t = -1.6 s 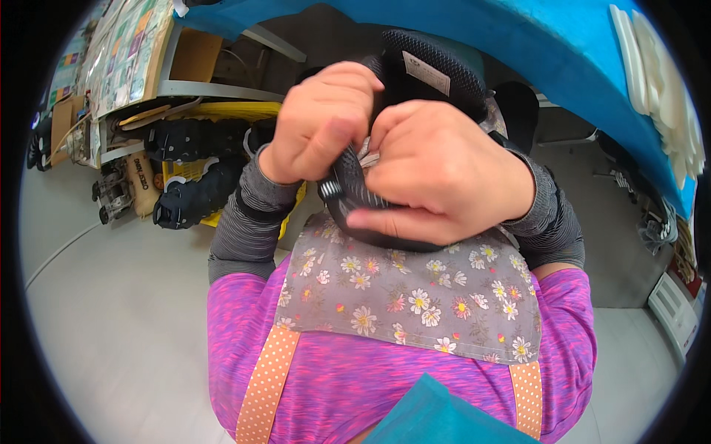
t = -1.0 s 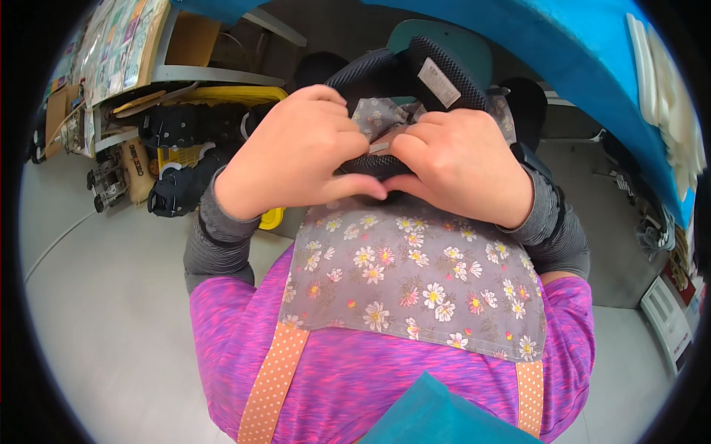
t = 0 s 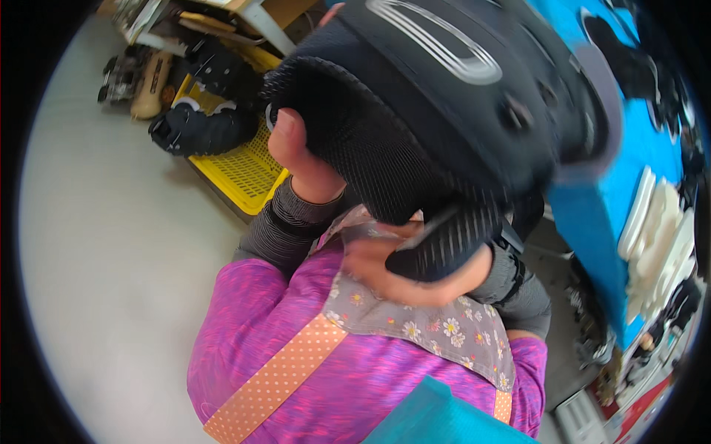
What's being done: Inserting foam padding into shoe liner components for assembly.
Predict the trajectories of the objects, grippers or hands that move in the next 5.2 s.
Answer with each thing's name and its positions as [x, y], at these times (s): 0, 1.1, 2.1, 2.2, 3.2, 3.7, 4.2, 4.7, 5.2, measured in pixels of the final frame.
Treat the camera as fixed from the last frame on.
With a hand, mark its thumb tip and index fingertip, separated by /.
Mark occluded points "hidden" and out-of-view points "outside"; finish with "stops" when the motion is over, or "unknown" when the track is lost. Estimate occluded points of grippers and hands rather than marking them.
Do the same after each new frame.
black padded shoe liner: [444, 122] [466, 232] [481, 240] [483, 240] [473, 240] [471, 232] [474, 235] [476, 239] [484, 239]
left hand: [276, 100]/[339, 32] [426, 148]/[462, 76] [417, 122]/[469, 101] [419, 108]/[468, 99] [401, 243]/[446, 176] [401, 232]/[439, 156] [405, 238]/[442, 170] [403, 233]/[446, 159] [411, 235]/[456, 160]
right hand: [391, 281]/[372, 277] [395, 269]/[390, 245] [444, 179]/[447, 170] [452, 176]/[454, 167] [410, 204]/[411, 191] [422, 193]/[425, 184] [425, 192]/[422, 180] [445, 186]/[441, 175] [437, 190]/[438, 178]

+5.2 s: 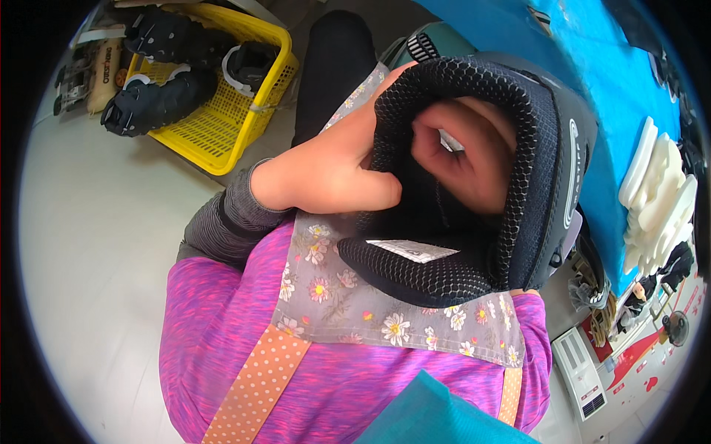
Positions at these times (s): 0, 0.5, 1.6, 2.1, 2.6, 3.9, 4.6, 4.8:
black padded shoe liner: [483, 186] [486, 190] [481, 196] [508, 178] [503, 172] [494, 172] [503, 179] [501, 174]
left hand: [388, 184]/[441, 85] [370, 194]/[434, 84] [374, 187]/[433, 131] [440, 123]/[450, 99] [441, 175]/[389, 165] [436, 173]/[388, 154] [415, 158]/[422, 135] [416, 159]/[403, 140]
right hand: [419, 123]/[418, 108] [424, 144]/[418, 124] [413, 140]/[416, 123] [506, 68]/[508, 38] [464, 131]/[470, 44] [468, 111]/[457, 85] [442, 146]/[442, 128] [445, 136]/[444, 118]

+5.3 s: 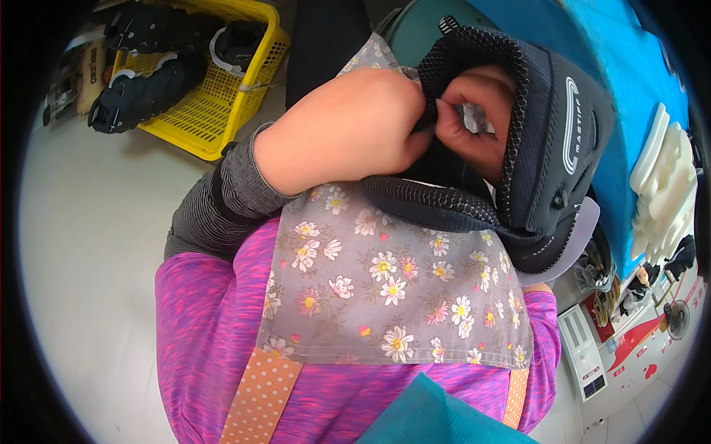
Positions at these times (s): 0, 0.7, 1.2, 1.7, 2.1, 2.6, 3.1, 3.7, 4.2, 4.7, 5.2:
black padded shoe liner: [513, 153] [511, 154] [501, 152] [504, 151] [505, 151] [503, 148] [503, 151] [505, 152] [520, 166] [524, 154] [538, 160]
left hand: [417, 135]/[395, 121] [421, 135]/[397, 116] [428, 131]/[444, 83] [421, 128]/[459, 67] [423, 128]/[462, 63] [423, 128]/[456, 70] [422, 129]/[448, 79] [420, 134]/[449, 85] [462, 122]/[465, 99] [469, 155]/[464, 117] [498, 125]/[478, 98]
right hand: [444, 111]/[447, 96] [455, 99]/[461, 89] [451, 88]/[449, 70] [463, 90]/[469, 77] [464, 83]/[467, 66] [463, 82]/[469, 67] [442, 103]/[441, 88] [458, 103]/[464, 90] [542, 60]/[530, 29] [444, 137]/[484, 19] [502, 110]/[504, 48]

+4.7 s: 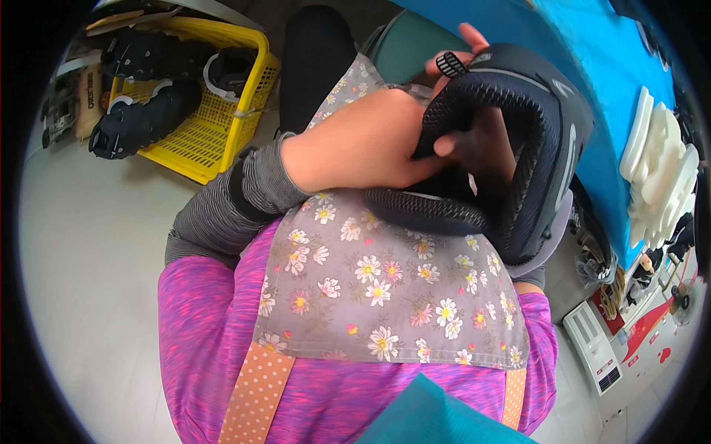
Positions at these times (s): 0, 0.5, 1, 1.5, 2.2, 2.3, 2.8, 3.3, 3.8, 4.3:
black padded shoe liner: [505, 155] [519, 159] [516, 166] [516, 189] [525, 149] [525, 155] [502, 154] [555, 160] [558, 178] [551, 133]
left hand: [454, 162]/[446, 127] [478, 131]/[457, 108] [473, 116]/[466, 107] [442, 145]/[442, 133] [466, 203]/[427, 172] [464, 196]/[422, 166] [426, 70]/[403, 61] [507, 182]/[480, 145] [453, 118]/[456, 100] [450, 43]/[440, 18]
right hand: [428, 148]/[458, 32] [479, 117]/[479, 57] [454, 101]/[470, 63] [466, 113]/[480, 71] [505, 46]/[474, 43] [510, 34]/[494, 26] [481, 29]/[466, 9] [538, 83]/[500, 72] [522, 66]/[501, 50] [487, 54]/[486, 42]

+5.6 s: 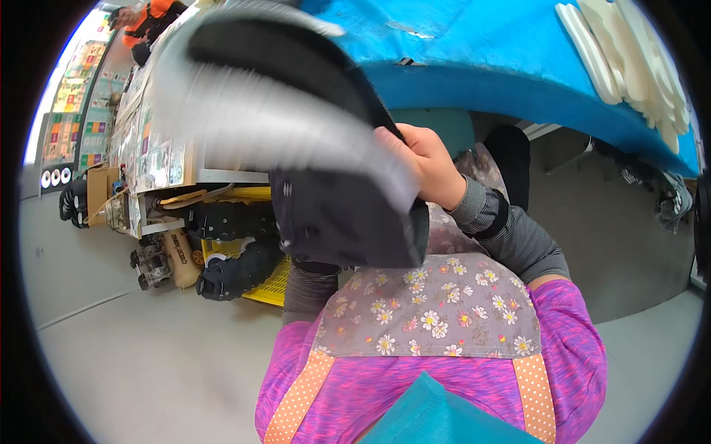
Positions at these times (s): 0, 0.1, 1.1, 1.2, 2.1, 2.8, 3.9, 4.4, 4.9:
black padded shoe liner: [328, 150] [347, 141] [396, 18] [390, 21] [433, 35] [417, 42] [410, 97] [387, 126] [269, 221]
left hand: [303, 136]/[331, 121] [300, 140]/[327, 123] [471, 149]/[320, 78] [480, 135]/[314, 80] [449, 125]/[356, 70] [406, 97]/[386, 75] [343, 135]/[341, 113] [373, 189]/[375, 168] [281, 237]/[283, 234]
right hand: [372, 139]/[370, 139] [379, 128]/[370, 135] [521, 46]/[468, 48] [495, 46]/[439, 51] [469, 64]/[411, 56] [451, 94]/[421, 69] [422, 104]/[425, 62] [406, 138]/[397, 111] [413, 176]/[403, 161]

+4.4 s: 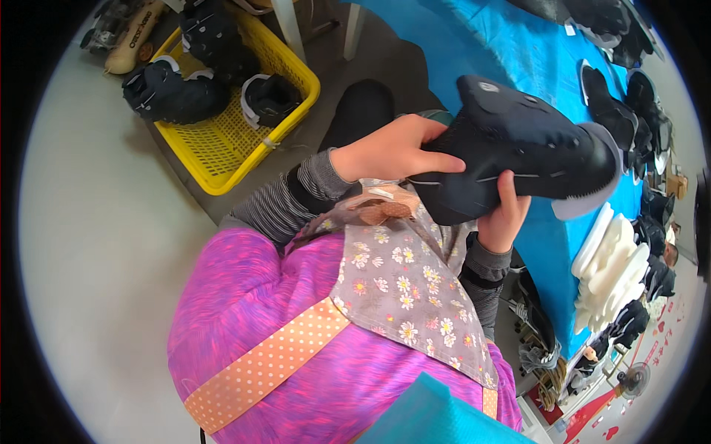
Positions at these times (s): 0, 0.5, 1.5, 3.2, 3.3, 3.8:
black padded shoe liner: [505, 150] [266, 75] [261, 87] [262, 98] [253, 100] [236, 104]
left hand: [453, 172]/[455, 155] [262, 100]/[262, 99] [263, 87]/[257, 105] [277, 97]/[273, 110] [271, 101]/[274, 116] [252, 106]/[237, 100]
right hand: [505, 170]/[509, 145] [454, 183]/[453, 164] [445, 225]/[447, 212] [425, 220]/[430, 207] [424, 220]/[428, 208] [426, 226]/[431, 216]

